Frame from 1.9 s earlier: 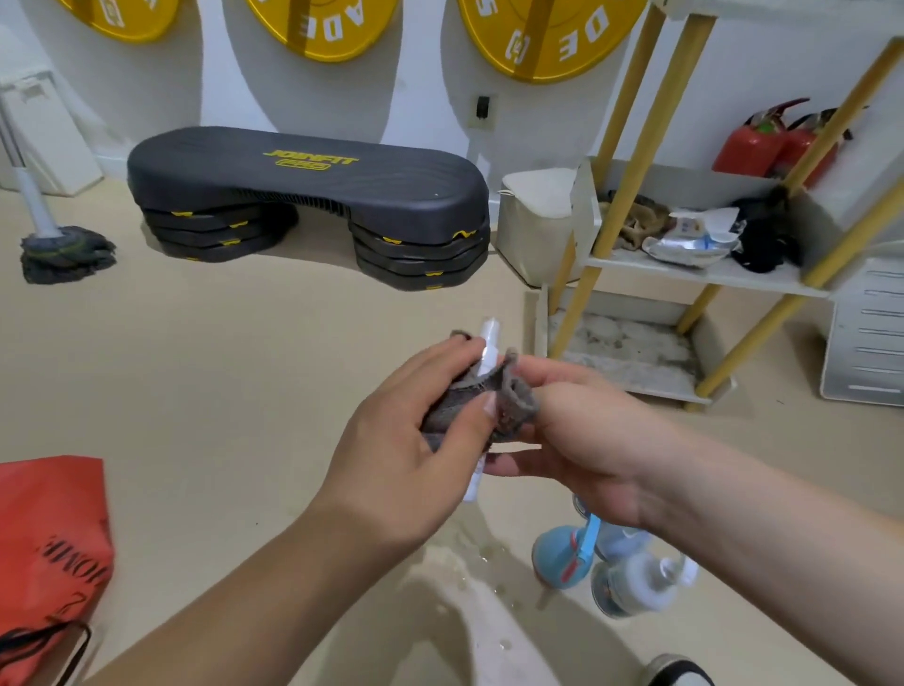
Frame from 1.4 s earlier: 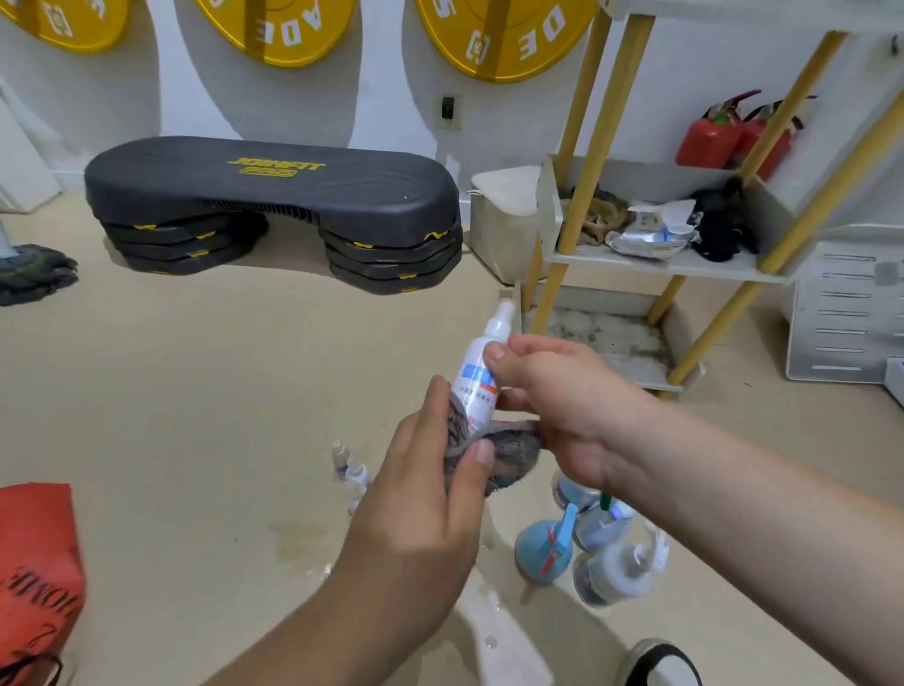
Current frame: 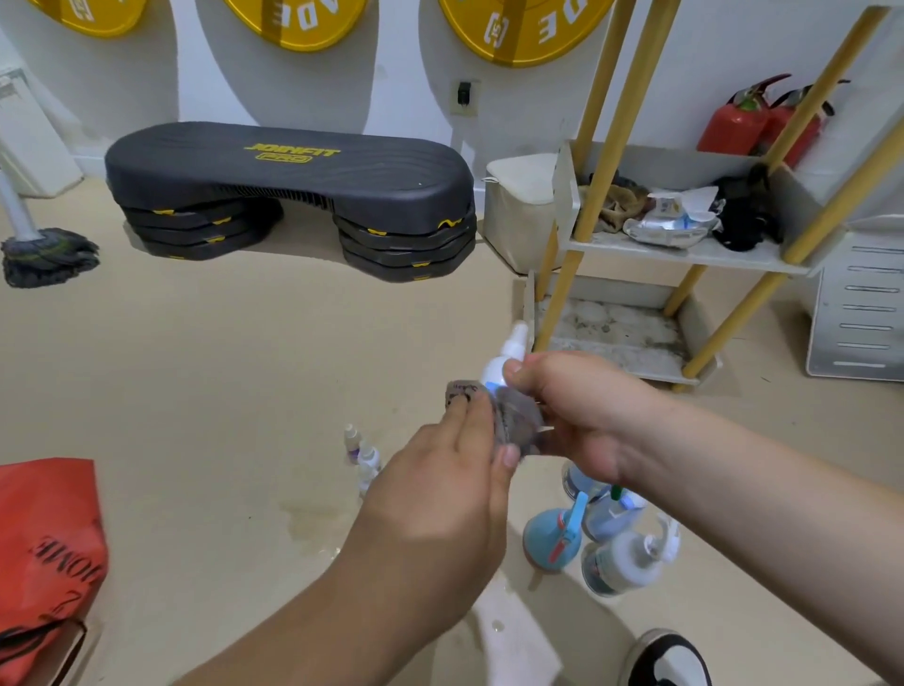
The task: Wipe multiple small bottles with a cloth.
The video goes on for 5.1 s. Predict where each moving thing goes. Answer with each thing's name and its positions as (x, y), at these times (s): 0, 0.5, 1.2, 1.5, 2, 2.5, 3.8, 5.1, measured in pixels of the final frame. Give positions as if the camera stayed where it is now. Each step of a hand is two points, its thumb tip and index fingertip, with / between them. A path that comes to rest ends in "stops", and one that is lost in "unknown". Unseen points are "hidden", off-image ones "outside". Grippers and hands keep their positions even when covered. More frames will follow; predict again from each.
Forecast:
striped gray cloth: (501, 414) (465, 429) (410, 389) (398, 390) (426, 409) (419, 444) (472, 428) (476, 432)
small white spray bottle: (501, 371) (472, 422) (457, 443) (469, 415) (471, 431) (483, 451) (497, 396) hidden
left hand: (513, 441)/(508, 404) (434, 374)/(455, 404) (374, 334)/(433, 332) (356, 320)/(425, 328) (417, 359)/(463, 367) (407, 357)/(448, 391) (454, 391)/(485, 397) (459, 403)/(495, 385)
right hand: (499, 383)/(485, 379) (477, 406)/(454, 393) (452, 435)/(442, 410) (480, 421)/(451, 396) (470, 433)/(439, 407) (469, 424)/(458, 414) (496, 360)/(495, 359) (456, 376)/(470, 384)

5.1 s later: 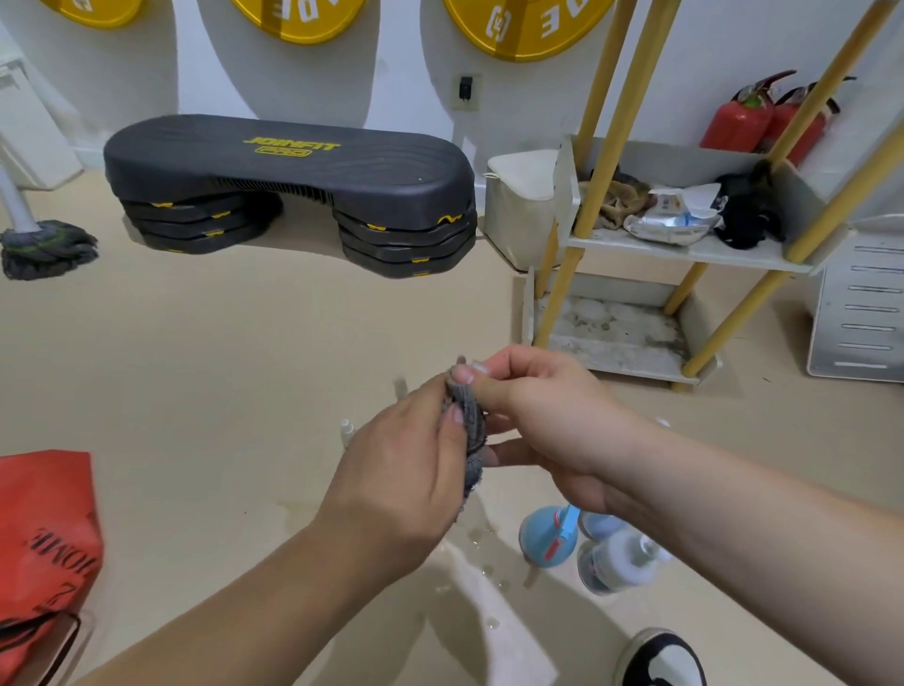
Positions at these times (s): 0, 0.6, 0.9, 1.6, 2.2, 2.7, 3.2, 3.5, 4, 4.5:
striped gray cloth: (469, 429) (452, 432) (439, 482) (431, 452) (436, 462) (451, 414) (446, 476) (428, 480) (464, 401) (437, 502)
small white spray bottle: hidden (474, 400) (465, 396) (460, 402) (473, 384) (471, 391) (472, 392) (458, 390) (478, 369) (461, 394)
left hand: (451, 399)/(489, 381) (439, 395)/(470, 393) (437, 405)/(459, 437) (446, 390)/(450, 434) (435, 393)/(451, 441) (431, 390)/(454, 423) (425, 393)/(462, 428) (410, 408)/(441, 438) (457, 399)/(476, 378) (427, 395)/(459, 450)
right hand: (449, 371)/(464, 380) (472, 357)/(499, 368) (489, 344)/(494, 358) (487, 361)/(481, 364) (507, 335)/(500, 336) (477, 335)/(494, 354) (504, 328)/(500, 358) (488, 352)/(476, 364) (460, 369)/(466, 394) (466, 385)/(486, 361)

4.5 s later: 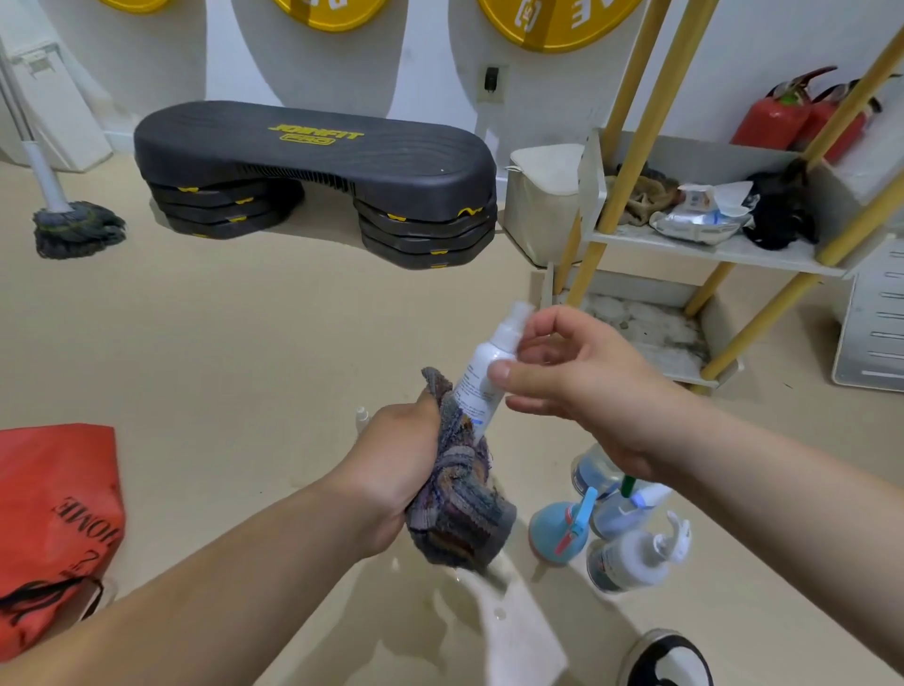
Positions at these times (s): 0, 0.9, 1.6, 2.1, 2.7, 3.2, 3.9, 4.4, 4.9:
striped gray cloth: (455, 488) (438, 408) (447, 380) (454, 422) (436, 394) (497, 448) (466, 453) (456, 474) (468, 494)
small white spray bottle: (483, 382) (481, 443) (461, 451) (468, 483) (450, 464) (457, 466) (538, 436) (556, 474) (561, 475)
left hand: (448, 382)/(478, 439) (423, 341)/(467, 388) (429, 326)/(457, 365) (454, 365)/(469, 387) (429, 360)/(456, 385) (466, 380)/(490, 397) (462, 401)/(466, 431) (452, 434)/(453, 455) (462, 457)/(461, 485)
right hand: (489, 373)/(510, 351) (448, 435)/(454, 386) (443, 399)/(451, 409) (473, 424)/(483, 423) (454, 442)/(474, 411) (493, 377)/(488, 384) (551, 393)/(554, 395) (577, 458)/(567, 448) (584, 471)/(575, 455)

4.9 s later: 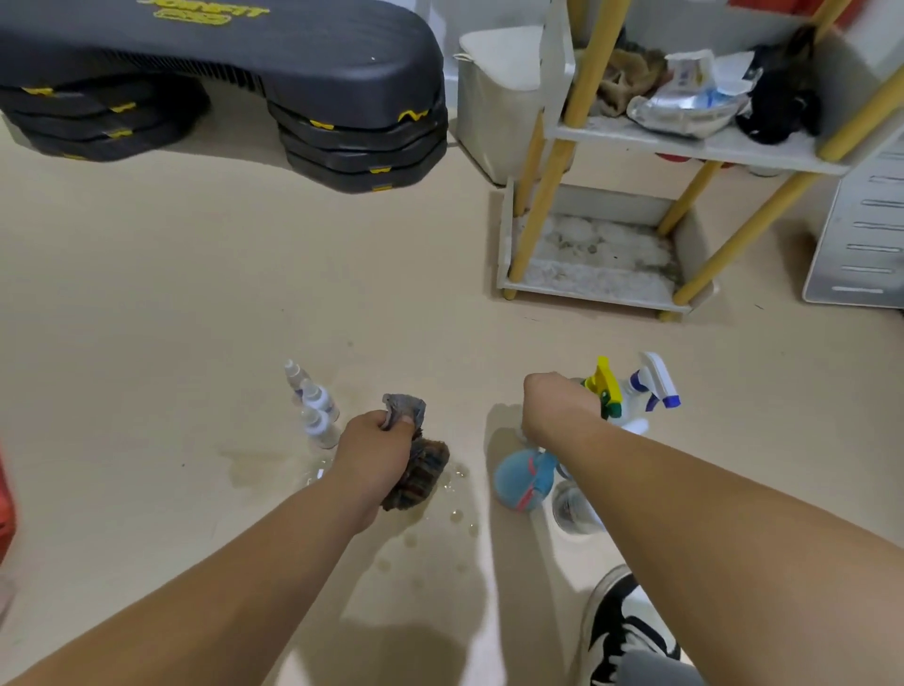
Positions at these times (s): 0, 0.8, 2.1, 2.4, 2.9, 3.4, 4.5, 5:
striped gray cloth: (414, 455) (277, 488) (211, 349) (298, 436) (345, 383) (316, 352) (344, 324) (366, 328)
small white spray bottle: (321, 429) (321, 429) (346, 305) (375, 318) (418, 260) (414, 289) (387, 337) (399, 363)
left hand: (405, 414)/(406, 446) (260, 456)/(271, 469) (148, 320)/(210, 280) (233, 344)/(316, 317) (383, 385)/(358, 320) (337, 321)/(344, 311) (341, 275)/(404, 274) (359, 287)/(411, 298)
right hand: (547, 418)/(538, 400) (320, 425)/(334, 410) (354, 212)/(319, 217) (407, 177)/(335, 171) (434, 166)/(399, 229) (427, 203)/(408, 218) (357, 274)/(371, 268) (370, 288)/(390, 279)

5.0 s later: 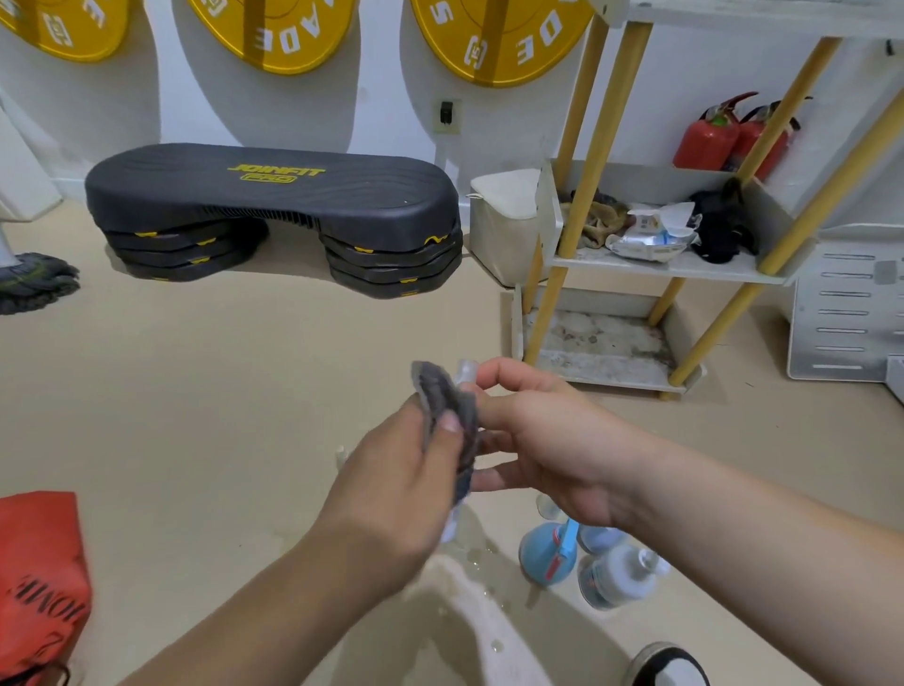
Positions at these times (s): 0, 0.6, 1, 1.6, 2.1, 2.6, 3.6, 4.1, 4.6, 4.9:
striped gray cloth: (449, 424) (450, 501) (426, 479) (420, 423) (429, 519) (434, 470) (431, 465) (443, 496) (435, 463) (438, 482)
small white spray bottle: (459, 446) (447, 424) (447, 406) (456, 380) (458, 433) (450, 404) (441, 395) (457, 415) (460, 420) (462, 423)
left hand: (450, 401)/(473, 404) (429, 445)/(454, 458) (416, 411)/(447, 426) (435, 418)/(448, 440) (427, 381)/(487, 423) (410, 393)/(444, 457) (403, 372)/(434, 415) (413, 394)/(459, 448) (439, 398)/(445, 419) (434, 395)/(442, 394)
right hand: (449, 399)/(464, 395) (451, 390)/(466, 397) (466, 371)/(472, 377) (443, 381)/(465, 396) (467, 379)/(440, 380) (445, 431)/(435, 409) (434, 385)/(443, 402) (472, 370)/(466, 381) (458, 388)/(454, 391) (465, 388)/(452, 389)

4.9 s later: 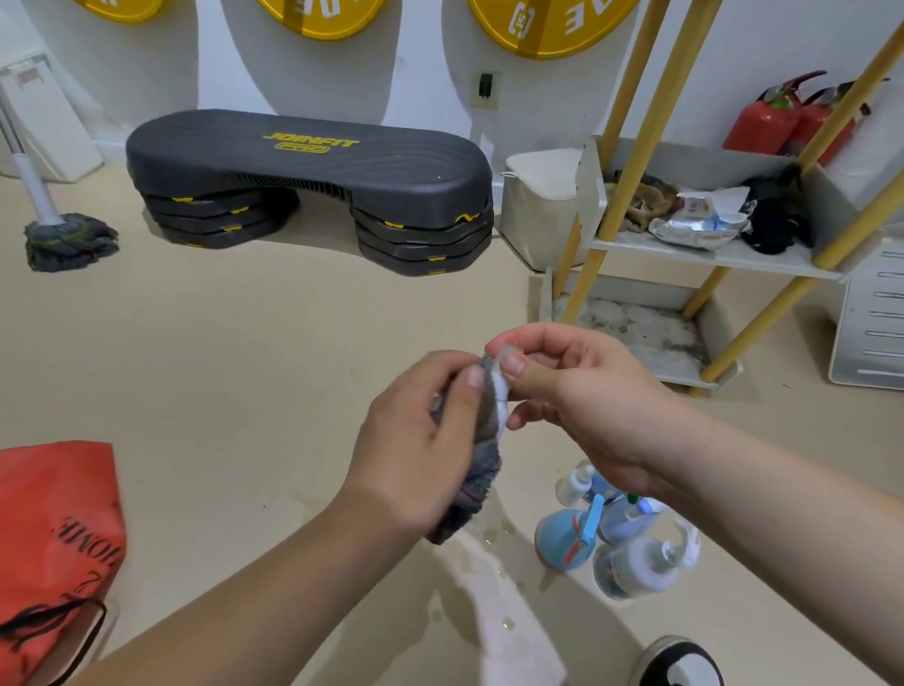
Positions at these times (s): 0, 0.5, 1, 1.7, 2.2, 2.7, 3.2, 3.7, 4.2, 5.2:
striped gray cloth: (473, 455) (473, 484) (480, 439) (461, 471) (436, 383) (452, 423) (390, 362) (465, 409) (483, 427) (502, 450)
small white spray bottle: (499, 399) (496, 399) (491, 392) (483, 382) (496, 434) (501, 457) (506, 452) (503, 457) (487, 420) (478, 512)
left hand: (474, 367)/(482, 367) (458, 361)/(504, 394) (481, 376)/(488, 422) (430, 369)/(473, 410) (408, 323)/(436, 369) (444, 361)/(469, 405) (333, 314)/(384, 315) (447, 362)/(491, 383) (468, 374)/(501, 384) (512, 417)/(520, 423)
right hand: (504, 363)/(491, 363) (514, 344)/(495, 340) (493, 370)/(491, 369) (477, 397)/(500, 373) (486, 426)/(486, 400) (490, 450)/(471, 424) (490, 428)/(492, 410) (492, 442)/(464, 407) (484, 403)/(482, 382) (497, 363)/(524, 399)

